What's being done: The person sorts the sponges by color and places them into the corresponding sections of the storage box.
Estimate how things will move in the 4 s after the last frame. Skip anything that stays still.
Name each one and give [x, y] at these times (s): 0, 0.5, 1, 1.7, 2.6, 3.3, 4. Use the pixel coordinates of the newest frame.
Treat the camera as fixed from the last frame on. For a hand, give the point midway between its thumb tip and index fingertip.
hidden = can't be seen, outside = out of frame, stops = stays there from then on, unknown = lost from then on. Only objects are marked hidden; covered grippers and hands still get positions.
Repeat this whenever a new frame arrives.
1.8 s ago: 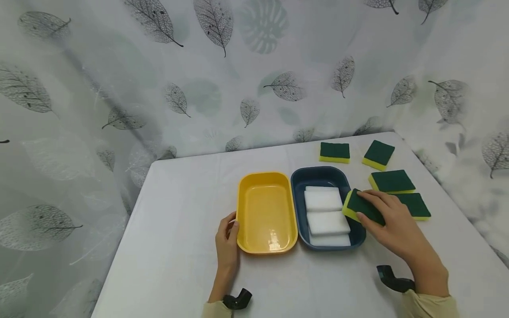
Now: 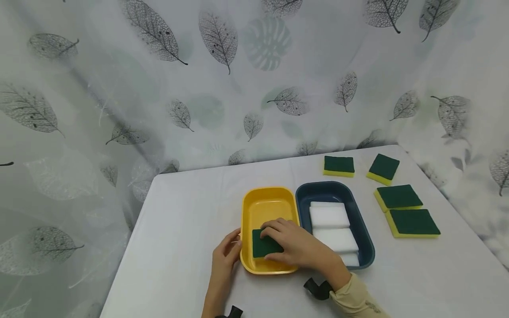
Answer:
green and yellow sponge: [270, 244] [270, 255] stops
right hand: [265, 249] [264, 261] [266, 261] [268, 254] [322, 202] [355, 193] [394, 211]

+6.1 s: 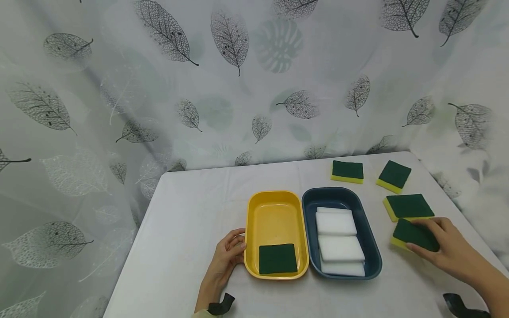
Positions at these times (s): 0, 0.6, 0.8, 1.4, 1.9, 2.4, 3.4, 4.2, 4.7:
green and yellow sponge: [415, 236] [406, 232] [400, 230] [370, 224] [345, 220] [325, 218] [294, 221] [274, 223] [273, 225]
right hand: [411, 232] [401, 228] [394, 226] [365, 221] [341, 218] [322, 215] [289, 221] [271, 223] [269, 225]

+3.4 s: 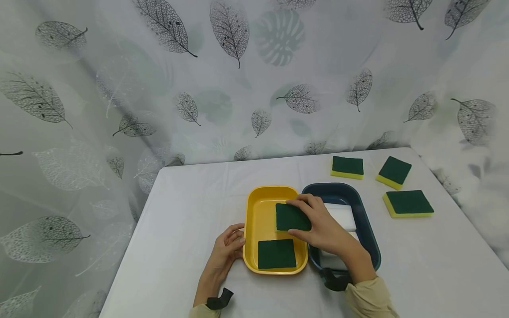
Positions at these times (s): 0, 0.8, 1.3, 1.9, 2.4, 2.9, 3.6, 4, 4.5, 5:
green and yellow sponge: [294, 217] [274, 219] [273, 222] [274, 226] stops
right hand: [289, 217] [271, 219] [268, 221] [269, 227] [268, 226] [269, 228] [270, 216] [276, 200] [295, 177] [318, 164]

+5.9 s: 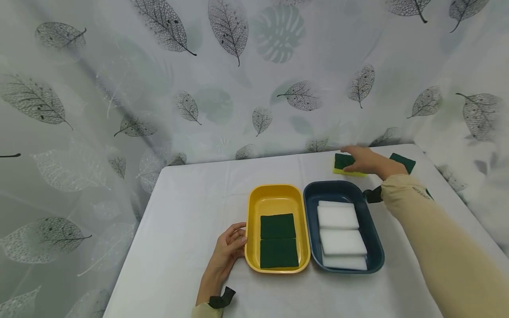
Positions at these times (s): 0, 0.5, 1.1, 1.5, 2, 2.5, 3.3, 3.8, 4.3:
green and yellow sponge: [349, 164] [350, 164] [349, 163] [349, 162] [347, 158] [349, 157] [320, 167] [300, 181] [286, 192]
right hand: [346, 161] [356, 163] [357, 165] [359, 164] [358, 159] [358, 160] [326, 171] [306, 183] [292, 194]

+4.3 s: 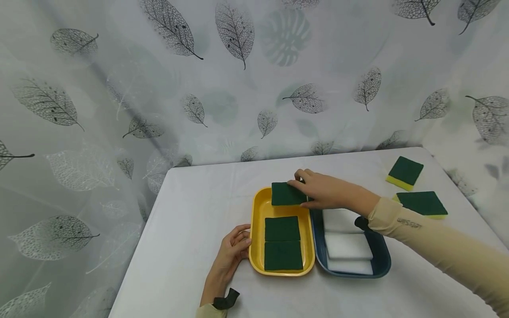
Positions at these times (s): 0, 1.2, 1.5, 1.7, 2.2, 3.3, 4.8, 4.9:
green and yellow sponge: [289, 193] [279, 204] stops
right hand: [296, 196] [285, 207] [287, 208] [289, 210] [289, 210] [288, 210] [342, 184] [351, 183]

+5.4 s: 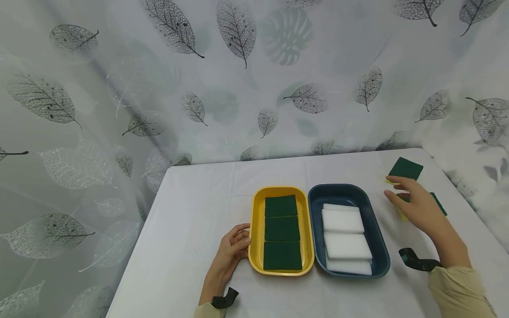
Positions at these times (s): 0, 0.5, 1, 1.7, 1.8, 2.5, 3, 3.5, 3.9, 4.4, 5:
green and yellow sponge: [425, 205] [425, 205] [418, 207] [422, 208] [423, 209] [425, 212] [419, 204] [402, 197] [395, 195] [386, 192] [354, 193]
right hand: [387, 185] [431, 189] [440, 206] [443, 205] [444, 206] [451, 208] [444, 201] [422, 195] [417, 194] [408, 191] [376, 189]

